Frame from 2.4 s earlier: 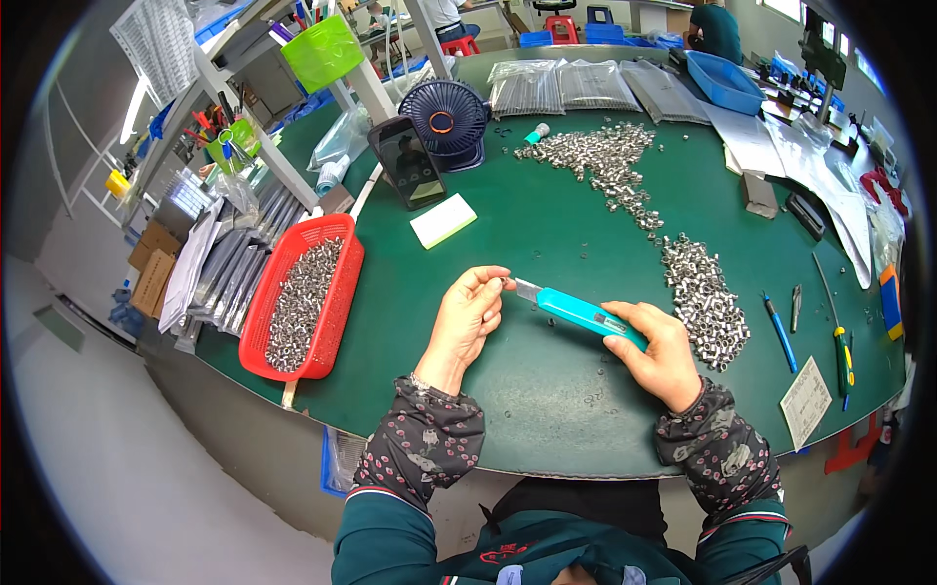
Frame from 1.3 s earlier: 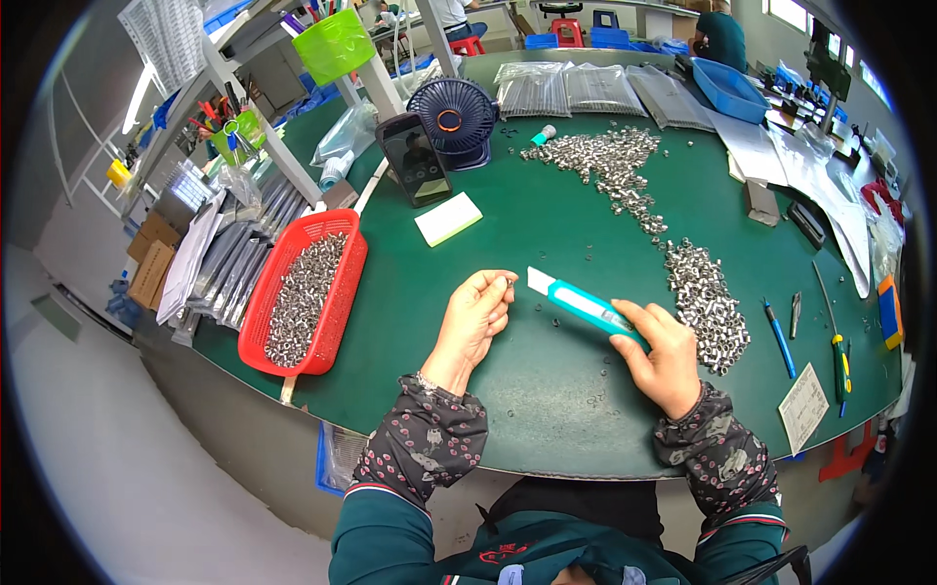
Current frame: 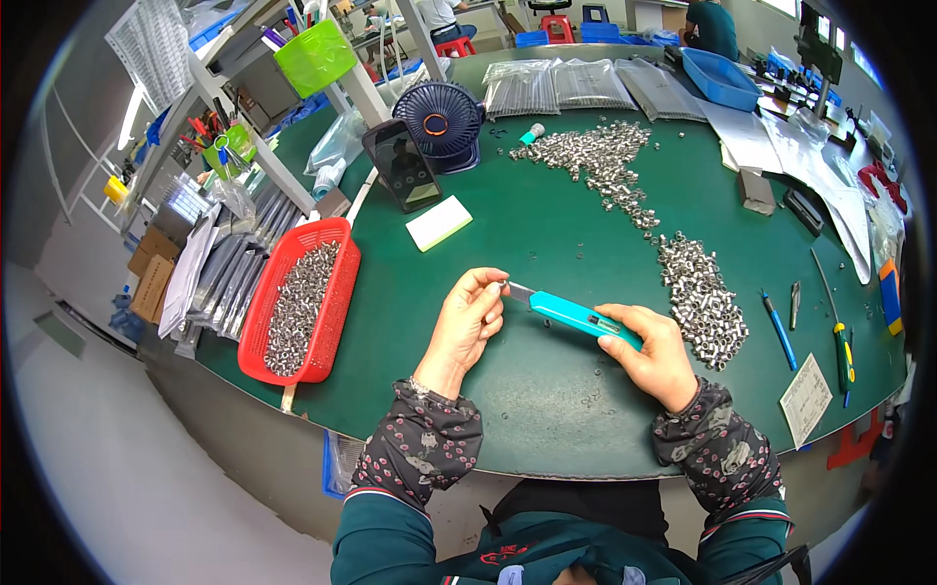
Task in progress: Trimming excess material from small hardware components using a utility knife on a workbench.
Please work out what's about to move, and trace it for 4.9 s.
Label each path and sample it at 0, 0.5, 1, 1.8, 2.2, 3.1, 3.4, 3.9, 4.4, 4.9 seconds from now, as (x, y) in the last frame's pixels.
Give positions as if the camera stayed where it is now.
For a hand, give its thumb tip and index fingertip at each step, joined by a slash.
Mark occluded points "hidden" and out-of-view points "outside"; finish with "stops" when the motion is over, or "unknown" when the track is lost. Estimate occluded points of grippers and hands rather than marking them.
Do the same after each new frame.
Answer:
teal utility knife: (577, 314) (583, 319) (598, 279) (750, 190) (760, 189) (586, 304) (578, 320) (579, 316) (591, 290) (582, 308)
left hand: (497, 285)/(502, 277) (508, 293)/(510, 285) (500, 289)/(505, 284) (629, 345)/(626, 332) (663, 339)/(663, 327) (491, 283)/(494, 275) (499, 287)/(501, 278) (498, 289)/(505, 289) (494, 280)/(510, 282) (493, 280)/(500, 275)
right hand: (603, 342)/(604, 311) (609, 341)/(603, 322) (631, 319)/(633, 280) (741, 238)/(753, 215) (751, 237)/(760, 218) (611, 339)/(611, 305) (606, 347)/(602, 318) (612, 343)/(609, 309) (625, 322)/(626, 289) (612, 340)/(612, 304)

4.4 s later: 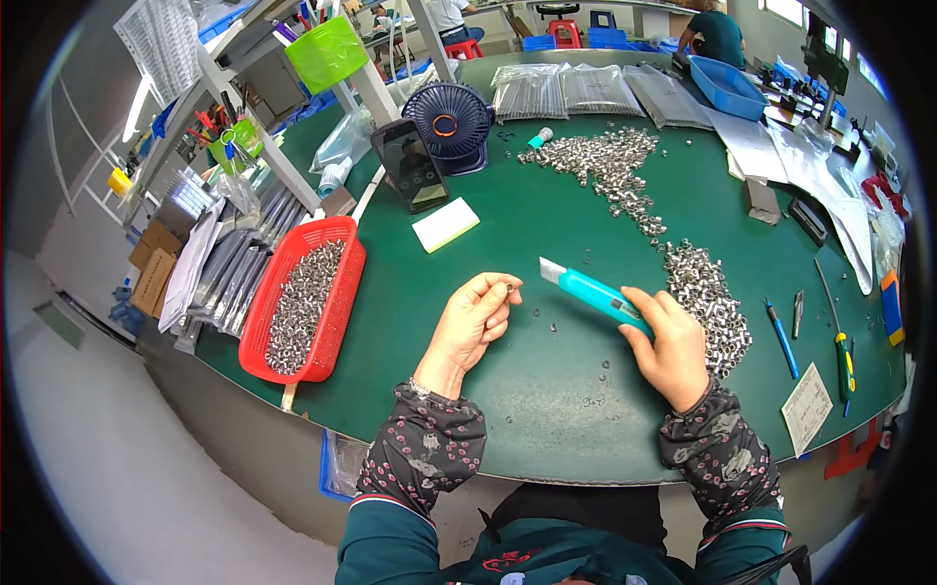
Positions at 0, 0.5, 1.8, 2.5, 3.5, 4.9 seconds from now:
teal utility knife: (597, 295) (587, 313) (589, 313) (583, 323) (608, 282) (741, 188)
left hand: (500, 283)/(516, 286) (499, 284)/(506, 279) (498, 282)/(509, 279) (507, 291)/(516, 292) (493, 281)/(503, 307) (665, 324)/(660, 320)
right hand: (630, 328)/(632, 295) (617, 346)/(618, 310) (618, 344)/(619, 308) (613, 351)/(612, 315) (638, 325)/(645, 285) (744, 247)/(752, 223)

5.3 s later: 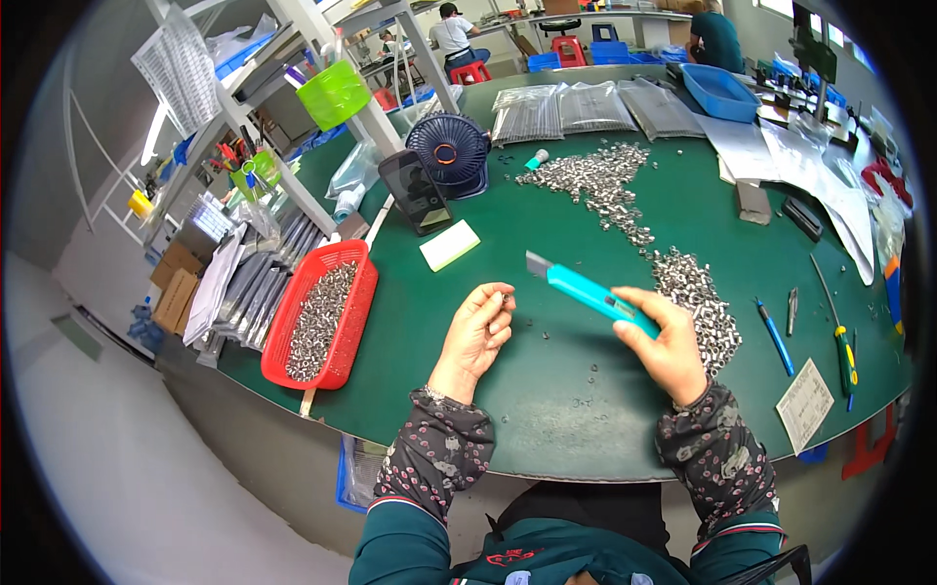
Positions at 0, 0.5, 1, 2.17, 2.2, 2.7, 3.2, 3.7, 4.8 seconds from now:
teal utility knife: (593, 295) (574, 327) (572, 328) (584, 312) (582, 314) (575, 332) (574, 310) hidden (574, 330)
left hand: (497, 294)/(506, 290) (502, 296)/(511, 297) (501, 294)/(511, 309) (495, 291)/(509, 291) (495, 291)/(509, 292) (500, 294)/(510, 304) (493, 290)/(505, 313) (494, 291)/(511, 304) (507, 299)/(515, 310)
right hand: (619, 329)/(621, 294) (601, 352)/(598, 324) (605, 351)/(602, 318) (611, 339)/(614, 307) (609, 340)/(612, 309) (601, 355)/(598, 324) (613, 342)/(611, 303) unknown

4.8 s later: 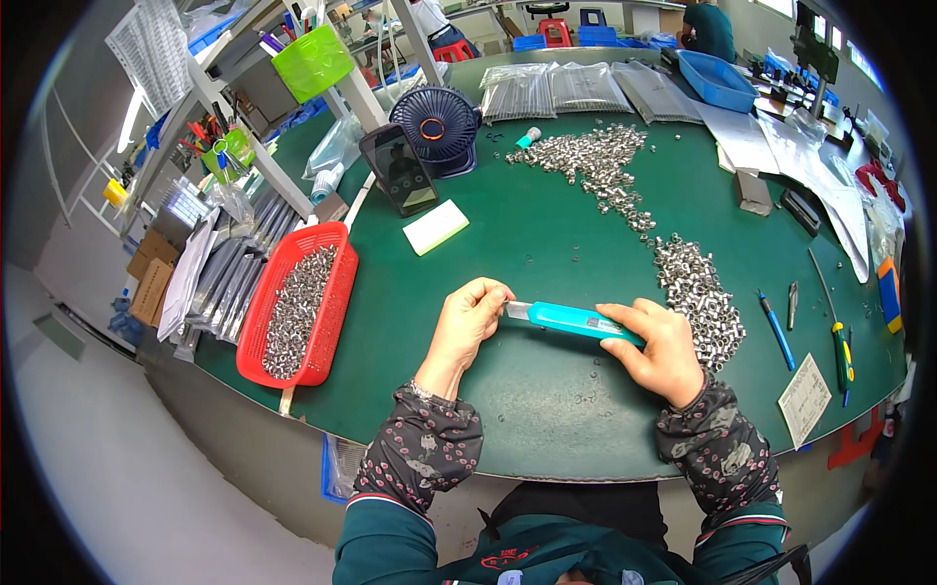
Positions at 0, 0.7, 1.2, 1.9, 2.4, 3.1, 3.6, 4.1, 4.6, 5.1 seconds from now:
teal utility knife: (575, 322) (574, 322) (567, 322) (654, 226) (730, 194) (636, 244) (578, 315) (577, 314) (593, 292) (578, 312)
small silver metal part: hidden hidden hidden hidden hidden (531, 281) (498, 282) (505, 291) (500, 285) (498, 285)
left hand: (502, 287)/(510, 299) (485, 274)/(497, 306) (493, 277)/(501, 313) (501, 288)/(514, 287) (648, 319)/(649, 304) (520, 282)/(529, 273) (486, 277)/(498, 276) (498, 281)/(509, 287) (491, 279)/(505, 283) (487, 277)/(501, 276)
right hand: (608, 345)/(608, 310) (610, 345)/(607, 309) (611, 346)/(605, 309) (672, 272)/(686, 239) (722, 241)/(742, 218) (655, 286)/(668, 249) (608, 343)/(607, 310) (612, 342)/(611, 307) (625, 324)/(628, 289) (611, 340)/(610, 305)

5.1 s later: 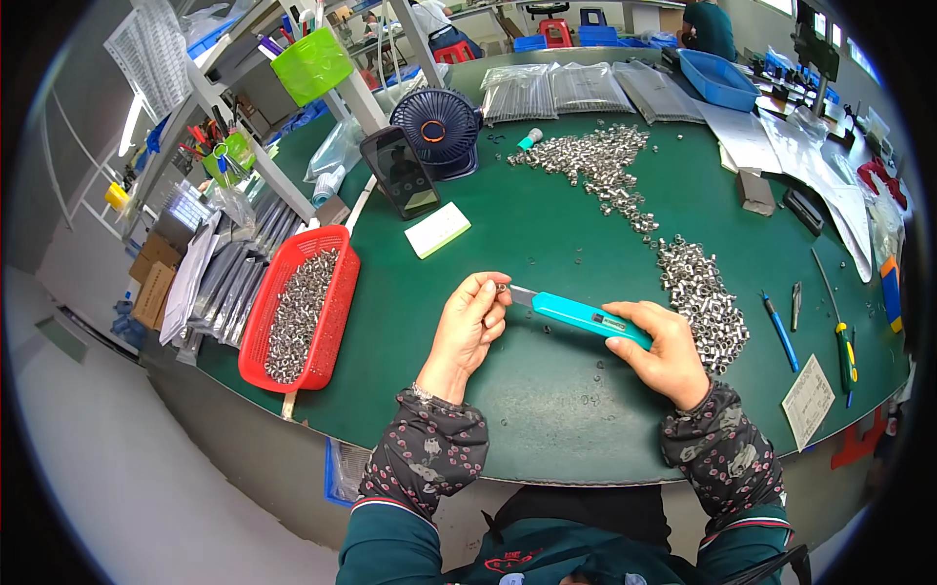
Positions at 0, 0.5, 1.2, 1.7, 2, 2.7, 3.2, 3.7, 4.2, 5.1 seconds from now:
teal utility knife: (581, 316) (577, 322) (577, 327) (574, 325) (583, 311) (578, 319) (586, 306) (584, 317) (622, 267) (768, 186)
small silver metal part: (501, 288) (509, 300) (500, 301) (505, 313) (500, 298) (505, 294) (497, 284) (508, 290) hidden hidden
left hand: (489, 281)/(503, 279) (502, 288)/(510, 296) (489, 279)/(501, 303) (501, 288)/(503, 316) (491, 281)/(503, 304) (496, 287)/(508, 294) (490, 281)/(500, 278) (501, 288)/(505, 281) (448, 281)/(459, 282) (609, 334)/(616, 317)
right hand: (614, 343)/(613, 308) (614, 348)/(613, 314) (610, 353)/(608, 316) (628, 346)/(615, 314) (625, 340)/(623, 302) (615, 345)/(615, 308) (618, 338)/(622, 301) (613, 344)/(612, 312) (652, 313)/(659, 275) (763, 240)/(764, 221)

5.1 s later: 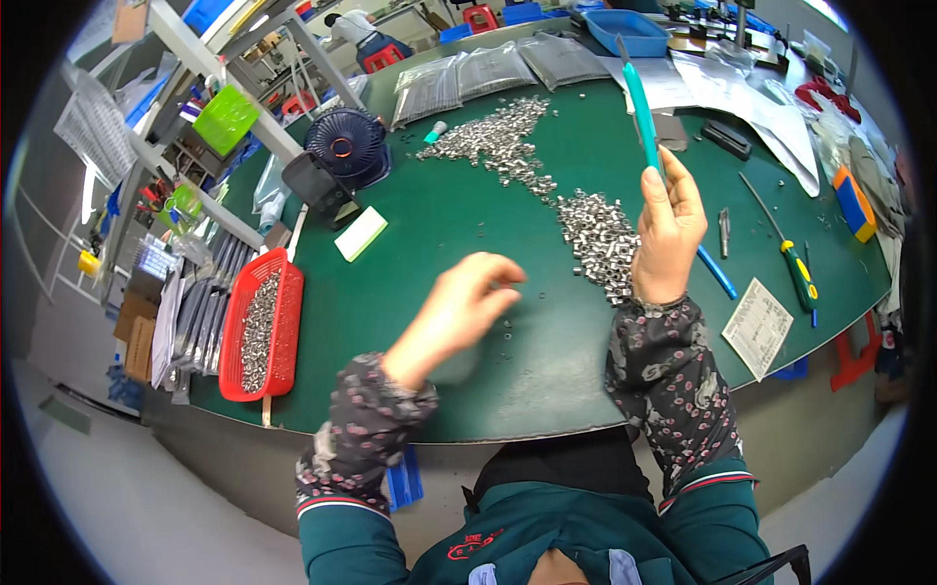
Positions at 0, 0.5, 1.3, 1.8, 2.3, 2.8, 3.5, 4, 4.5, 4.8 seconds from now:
teal utility knife: (644, 117) (619, 124) (485, 277) (485, 272) (485, 282) (486, 286) (483, 283) (476, 277) (485, 278) (487, 282)
small silver metal part: hidden hidden (407, 257) (419, 263) (416, 263) (422, 270) (416, 269) (422, 274) (418, 264) (420, 265)
left hand: (512, 294)/(517, 277) (572, 275)/(563, 266) (399, 257)/(407, 252) (409, 263)/(420, 262) (405, 259)/(421, 256) (412, 262)/(423, 264) (403, 261)/(421, 271) (408, 262)/(425, 276) (407, 261)/(418, 256) (409, 263)/(419, 260)
right hand: (648, 171)/(652, 153) (626, 178)/(632, 158) (520, 298)/(516, 271) (521, 296)/(516, 268) (518, 302)/(513, 274) (515, 304)/(511, 281) (520, 302)/(514, 271) (521, 302)/(509, 267) (520, 298)/(516, 269) (518, 300)/(514, 276)

